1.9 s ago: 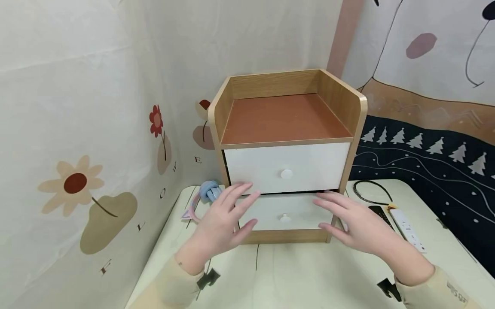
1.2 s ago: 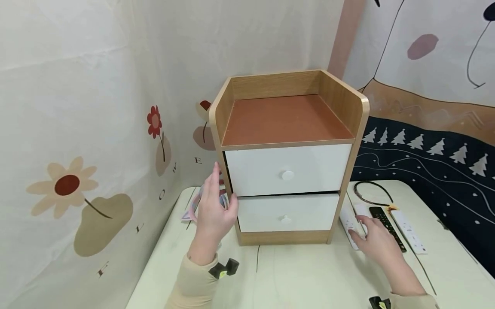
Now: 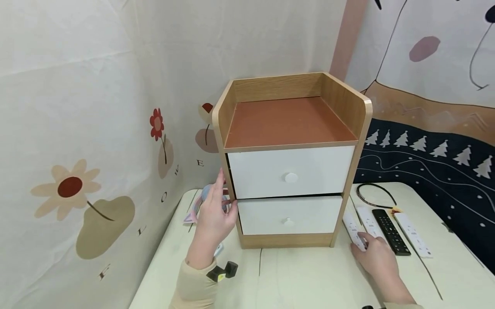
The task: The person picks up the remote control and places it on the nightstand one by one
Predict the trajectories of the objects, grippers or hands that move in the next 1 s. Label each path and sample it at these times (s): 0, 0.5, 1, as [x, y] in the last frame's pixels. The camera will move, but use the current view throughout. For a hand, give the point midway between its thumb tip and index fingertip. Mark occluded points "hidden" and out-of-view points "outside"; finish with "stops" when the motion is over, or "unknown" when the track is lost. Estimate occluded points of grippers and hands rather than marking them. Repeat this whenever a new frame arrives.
white remote control: [353, 232] [359, 218] [391, 170]
right hand: [351, 239] [354, 227] [387, 188]

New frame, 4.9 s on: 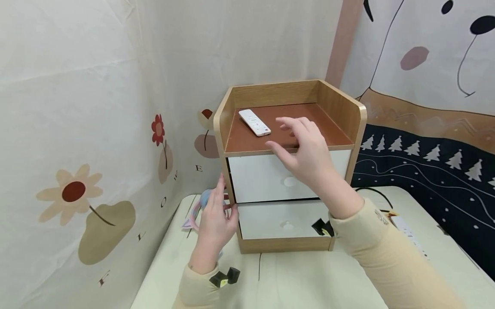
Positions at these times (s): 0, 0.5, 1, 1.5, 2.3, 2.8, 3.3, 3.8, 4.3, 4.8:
white remote control: hidden hidden hidden [363, 220] [367, 228] [365, 229] [365, 226] [362, 212] [372, 184] [386, 146]
right hand: [266, 133] [324, 161] [363, 192] [363, 216] [368, 236] [364, 240] [363, 235] [358, 224] [368, 199] [376, 170]

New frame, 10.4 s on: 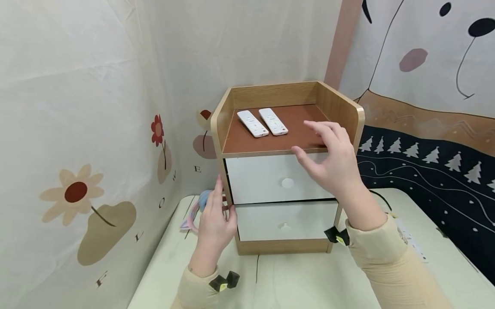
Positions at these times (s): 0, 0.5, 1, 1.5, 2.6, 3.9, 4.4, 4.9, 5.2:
black remote control: hidden hidden [377, 222] [377, 222] [382, 233] [379, 227] [370, 213] [366, 199] [365, 181]
right hand: [294, 137] [336, 162] [361, 191] [370, 215] [384, 240] [375, 233] [368, 222] [360, 204] [358, 188]

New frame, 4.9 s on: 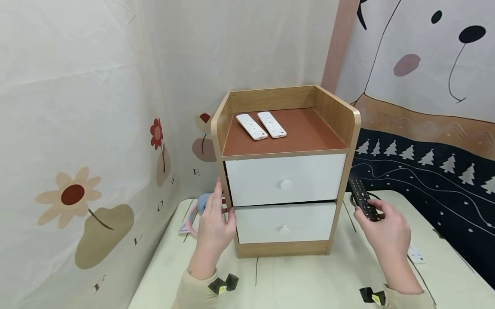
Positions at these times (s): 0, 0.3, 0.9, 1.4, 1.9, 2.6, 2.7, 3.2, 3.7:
black remote control: [364, 200] [362, 183] [366, 148] [371, 118] [319, 126] [299, 134] [297, 133] [289, 127] [284, 125]
right hand: [358, 205] [356, 190] [360, 157] [369, 134] [317, 140] [297, 142] [296, 140] [287, 132] [278, 129]

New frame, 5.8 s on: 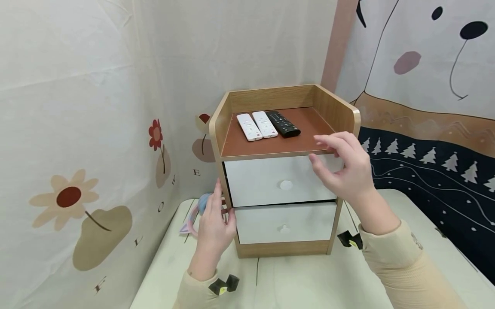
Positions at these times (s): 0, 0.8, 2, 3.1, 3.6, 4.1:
white remote control: hidden hidden [404, 236] [404, 239] [402, 235] [384, 212]
right hand: [307, 147] [363, 182] [405, 232] [404, 254] [399, 244] [382, 223]

